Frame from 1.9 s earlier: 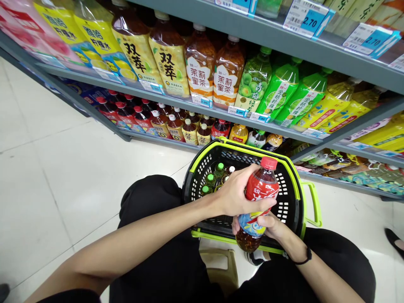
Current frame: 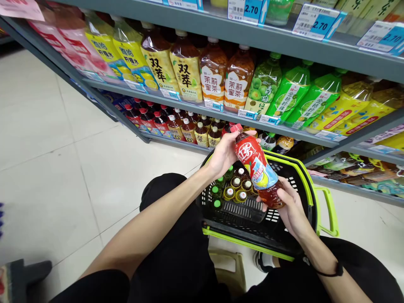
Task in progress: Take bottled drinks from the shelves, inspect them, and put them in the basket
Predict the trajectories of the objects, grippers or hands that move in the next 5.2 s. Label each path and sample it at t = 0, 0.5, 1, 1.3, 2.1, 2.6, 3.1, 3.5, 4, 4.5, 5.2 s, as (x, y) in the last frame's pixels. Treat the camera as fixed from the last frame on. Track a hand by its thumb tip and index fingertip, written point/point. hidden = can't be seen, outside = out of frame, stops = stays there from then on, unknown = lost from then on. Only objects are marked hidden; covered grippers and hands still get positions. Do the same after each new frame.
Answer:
red-label iced tea bottle: (256, 167) (262, 168) (269, 199) (258, 206) (257, 204) (253, 205) (253, 205) (253, 205) hidden hidden hidden
red-label iced tea bottle: hidden hidden hidden hidden outside outside outside hidden (257, 168) (260, 177) (265, 191)
left hand: (238, 130)/(258, 132) (251, 140)/(254, 144) (276, 201)/(271, 195) (260, 211)/(261, 205) (256, 207)/(253, 203) (217, 50)/(221, 61) outside unknown
right hand: (274, 188)/(270, 179) (282, 180)/(266, 184) (286, 184)/(287, 175) (285, 186)/(284, 179) (271, 187)/(271, 186) (268, 201)/(258, 204) (264, 201)/(257, 203) (260, 202)/(254, 205) (262, 177)/(252, 185) (261, 182)/(249, 184) (257, 187)/(247, 181)

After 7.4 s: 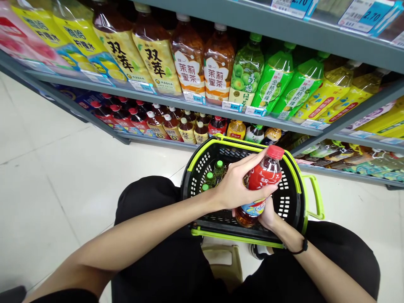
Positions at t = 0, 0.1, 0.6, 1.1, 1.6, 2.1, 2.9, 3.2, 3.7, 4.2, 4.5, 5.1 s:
red-label iced tea bottle: (259, 186) (259, 186) (258, 186) (257, 186) (256, 186) (255, 182) (253, 180) (250, 179) (248, 176) (252, 175) (252, 176) (274, 196)
left hand: (276, 191)/(277, 150) (276, 190)/(277, 149) (275, 189)/(275, 150) (275, 188)/(273, 149) (274, 185)/(271, 148) (270, 176)/(261, 145) (265, 171)/(256, 142) (263, 166)/(257, 143) (260, 162)/(259, 147) (266, 177)/(257, 154) (260, 184)/(257, 163) (273, 206)/(275, 189)

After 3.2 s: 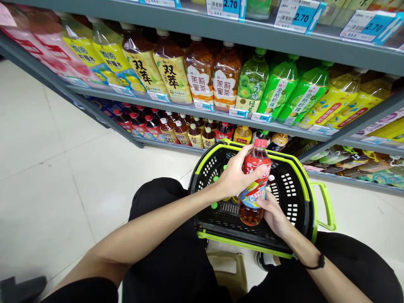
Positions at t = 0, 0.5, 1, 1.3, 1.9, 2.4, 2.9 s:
red-label iced tea bottle: (255, 183) (253, 180) (258, 179) (257, 180) (280, 202) (273, 208) hidden
left hand: (267, 170)/(262, 148) (265, 166)/(264, 152) (271, 182)/(262, 158) (265, 188)/(262, 168) (279, 213)/(282, 195) (263, 211)/(268, 204) (267, 212)/(269, 205)
right hand: (256, 198)/(250, 186) (246, 198)/(249, 185) (249, 194)/(258, 186) (254, 197)/(260, 180) (283, 197)/(285, 194) (280, 195)/(282, 193) (277, 196)/(278, 196)

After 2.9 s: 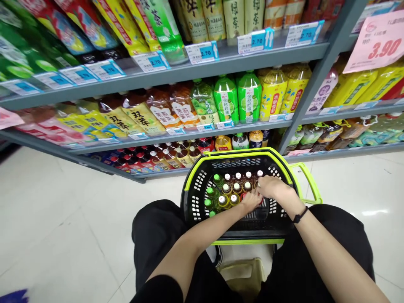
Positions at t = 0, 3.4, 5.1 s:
left hand: (263, 206)/(264, 199) (14, 29)/outside unknown

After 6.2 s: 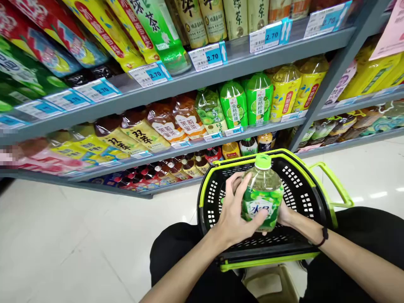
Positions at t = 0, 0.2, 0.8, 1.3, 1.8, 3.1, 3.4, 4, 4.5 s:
large green grape drink bottle: (262, 195) (261, 203) (256, 202) (255, 200) (254, 201) (248, 198) (247, 198) stops
left hand: (266, 213)/(249, 174) (269, 219)/(248, 180) (261, 210)/(242, 176) (260, 206)/(240, 174) (258, 201)/(239, 173) (259, 202)/(237, 168) (253, 193)/(237, 169) (239, 183)/(238, 174) (236, 182)/(241, 175)
right hand: (262, 186)/(243, 194) (260, 193)/(241, 204) (259, 192)/(240, 204) (259, 192)/(241, 205) (256, 195)/(241, 203) (247, 216)/(245, 200) (245, 216)/(244, 194) (257, 189)/(244, 190) (258, 190)/(243, 191)

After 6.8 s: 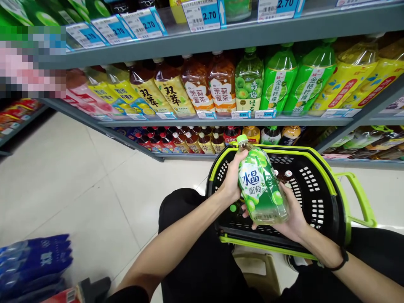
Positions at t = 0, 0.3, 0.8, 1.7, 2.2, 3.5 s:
left hand: (246, 150)/(259, 157) (245, 147)/(259, 152) (246, 147)/(258, 155) (269, 180)/(260, 150) (261, 173)/(268, 155) (264, 174)/(261, 159)
right hand: (278, 180)/(251, 187) (283, 186)/(262, 182) (279, 196)/(270, 182) unknown

